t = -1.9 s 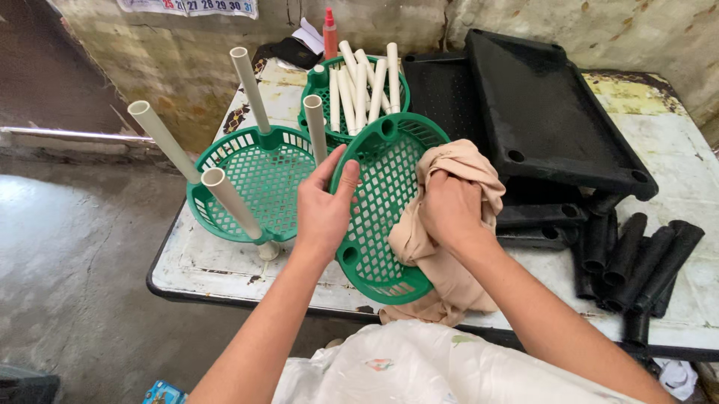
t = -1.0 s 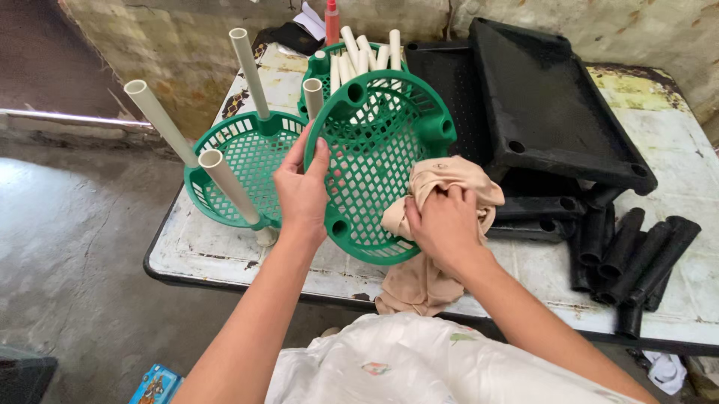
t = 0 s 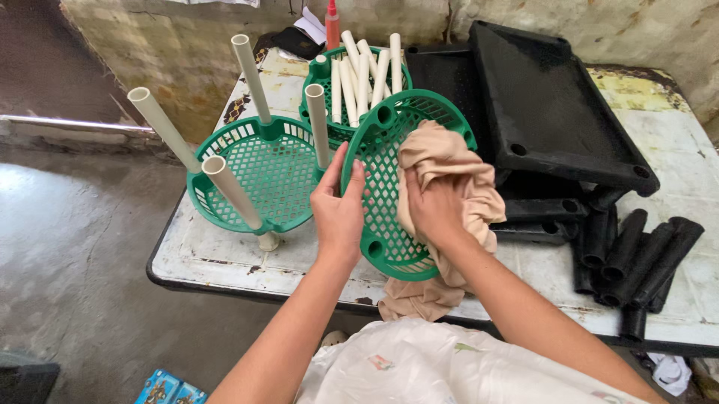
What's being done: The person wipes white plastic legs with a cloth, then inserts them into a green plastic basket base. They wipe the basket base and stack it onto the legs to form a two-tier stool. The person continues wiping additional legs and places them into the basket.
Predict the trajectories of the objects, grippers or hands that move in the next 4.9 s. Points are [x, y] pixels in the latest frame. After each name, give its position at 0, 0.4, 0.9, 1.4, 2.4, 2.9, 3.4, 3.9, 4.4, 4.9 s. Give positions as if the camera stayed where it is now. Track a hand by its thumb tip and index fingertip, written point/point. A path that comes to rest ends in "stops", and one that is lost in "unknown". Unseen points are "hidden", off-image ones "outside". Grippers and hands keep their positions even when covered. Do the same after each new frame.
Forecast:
round green mesh basket tray: [404, 185] [398, 175] [423, 160] [398, 233] [371, 180] [393, 159] [379, 144] [413, 149] [461, 136] [446, 156]
beige cloth: [449, 213] [453, 217] [489, 215] [532, 210] [418, 195] [447, 226] [464, 209] [449, 228] stops
left hand: [360, 164]/[347, 142] [345, 156]/[333, 132] [321, 146]/[342, 147] [320, 155]/[344, 154] [354, 139]/[369, 144] [341, 124]/[360, 127] [347, 116]/[362, 120] [468, 156]/[471, 138] [339, 174]/[337, 133] [324, 156]/[344, 156]
right hand: [403, 172]/[411, 153] [436, 190]/[440, 174] [525, 149]/[535, 135] [509, 154]/[501, 149] [394, 169]/[389, 160] [456, 130]/[450, 132] [500, 118]/[514, 129] [467, 128]/[461, 111] [548, 115]/[524, 118] [533, 104]/[506, 115]

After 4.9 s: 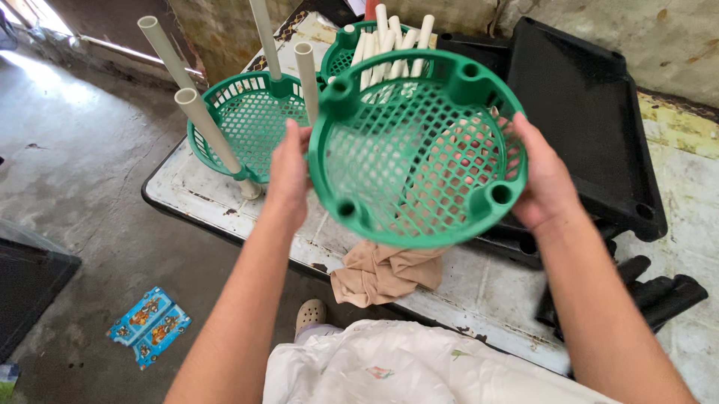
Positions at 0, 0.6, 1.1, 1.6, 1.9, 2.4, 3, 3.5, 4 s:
round green mesh basket tray: [416, 149] [376, 120] [388, 116] [328, 68] [256, 25] [211, 26] [208, 28] [218, 33] [215, 32]
left hand: [290, 120]/[321, 128] [284, 116]/[302, 118] [307, 126]/[314, 133] [219, 81]/[256, 104] [110, 26]/[176, 62] [136, 47]/[132, 30] [143, 32]/[129, 9] [109, 3]/[144, 23] outside/[138, 7]
right hand: [519, 113]/[491, 120] [526, 91]/[474, 103] [477, 119]/[473, 104] [440, 49]/[426, 47] outside/[361, 0] outside outside [292, 3]/[298, 13] [288, 4]/outside

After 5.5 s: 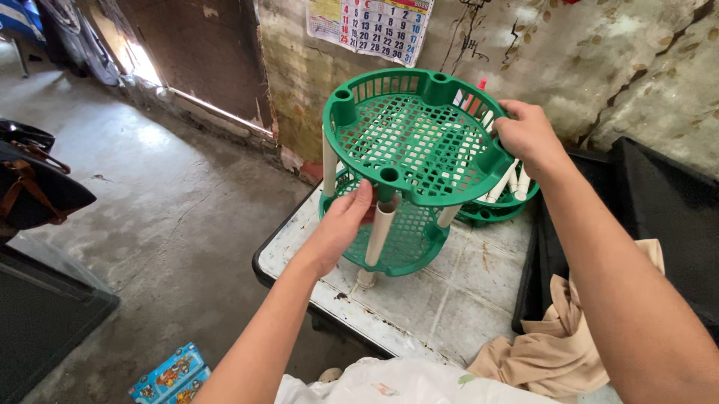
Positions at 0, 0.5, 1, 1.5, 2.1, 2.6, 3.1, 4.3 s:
round green mesh basket tray: [418, 138] [415, 146] [414, 150] [411, 148] [408, 153] [428, 161] [425, 158] [404, 155]
green basket base with four white legs: [384, 224] [382, 225] [386, 230] [386, 229] [397, 230] [406, 235] stops
left hand: [360, 179]/[392, 196] [340, 175]/[398, 190] [374, 183]/[393, 206] [369, 180]/[386, 197] [345, 147]/[317, 144] [490, 205]/[495, 169] [486, 200]/[491, 163] [342, 178]/[349, 173]
right hand: [497, 125]/[484, 109] [494, 131]/[486, 111] [490, 131]/[482, 111] [489, 116]/[473, 118] [472, 202]/[466, 184] [457, 207]/[454, 190] [460, 213]/[456, 191] [470, 182]/[447, 186]

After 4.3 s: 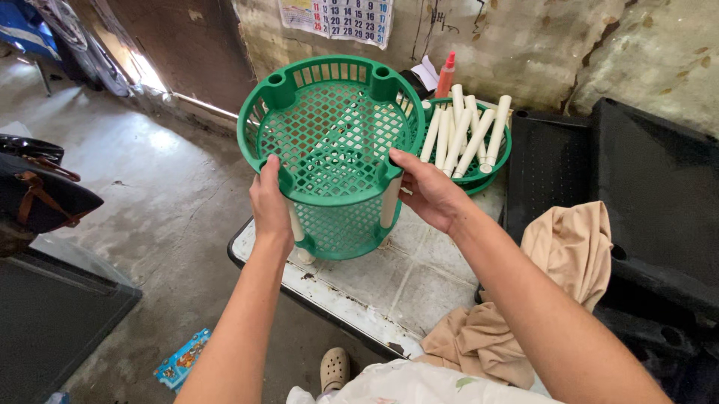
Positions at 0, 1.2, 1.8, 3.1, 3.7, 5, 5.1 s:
round green mesh basket tray: [331, 131] [362, 144] [346, 140] [349, 149] [349, 147] [335, 147] [339, 147]
green basket base with four white legs: [342, 210] [365, 213] [352, 214] [358, 220] stops
left hand: [270, 158]/[286, 154] [431, 198]/[431, 154] [423, 171]/[419, 133] [422, 163]/[420, 157] [425, 165]/[427, 152] [428, 153]/[409, 150] [426, 148]/[413, 145]
right hand: [397, 152]/[382, 158] [432, 170]/[428, 146] [400, 172]/[402, 161] [453, 157]/[414, 168] [426, 163]/[408, 171] [409, 180]/[417, 163] [410, 182]/[417, 165]

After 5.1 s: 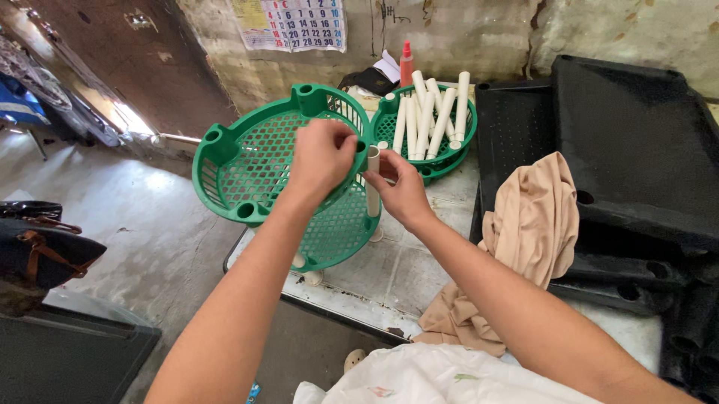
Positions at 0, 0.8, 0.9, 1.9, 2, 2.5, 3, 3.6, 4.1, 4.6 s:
left hand: [364, 140]/[354, 139] [367, 153]/[352, 137] [365, 153]/[351, 136] [351, 140]/[353, 134] [341, 139]/[346, 131] [223, 190]/[193, 193] [235, 199]/[271, 198] [242, 198]/[259, 197] [245, 192]/[254, 189] [248, 186]/[254, 189]
right hand: [364, 175]/[369, 157] [362, 178]/[367, 159] [363, 180]/[369, 158] [372, 170]/[362, 162] [381, 142]/[362, 160] [363, 133]/[348, 157] [364, 132]/[344, 158] [364, 136]/[345, 146] [374, 135]/[357, 148] [375, 128]/[357, 138]

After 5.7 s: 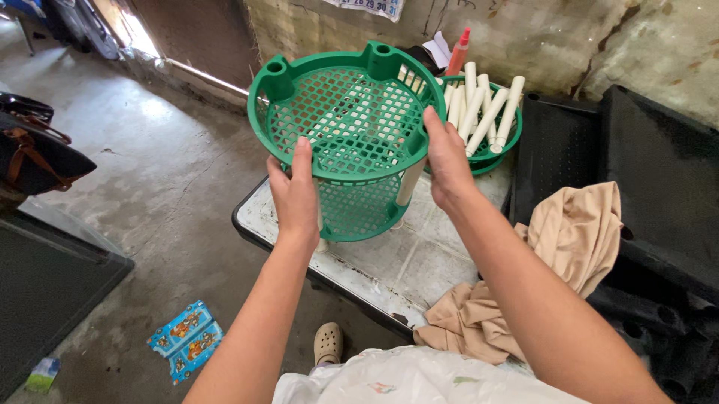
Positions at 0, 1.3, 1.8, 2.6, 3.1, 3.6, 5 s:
green basket base with four white legs: [352, 193] [345, 186] [340, 174] [340, 181] [337, 185] [344, 181] [340, 174]
left hand: [300, 140]/[295, 136] [296, 141]/[263, 124] [234, 74]/[207, 80] [264, 115]/[262, 120] [313, 142]/[285, 147] [299, 128]/[284, 111] [281, 45]/[296, 65]
right hand: [432, 109]/[419, 115] [453, 68]/[438, 77] [431, 123]/[429, 119] [409, 115]/[396, 117] [486, 123]/[450, 142] [421, 101]/[406, 107] [397, 37]/[398, 56]

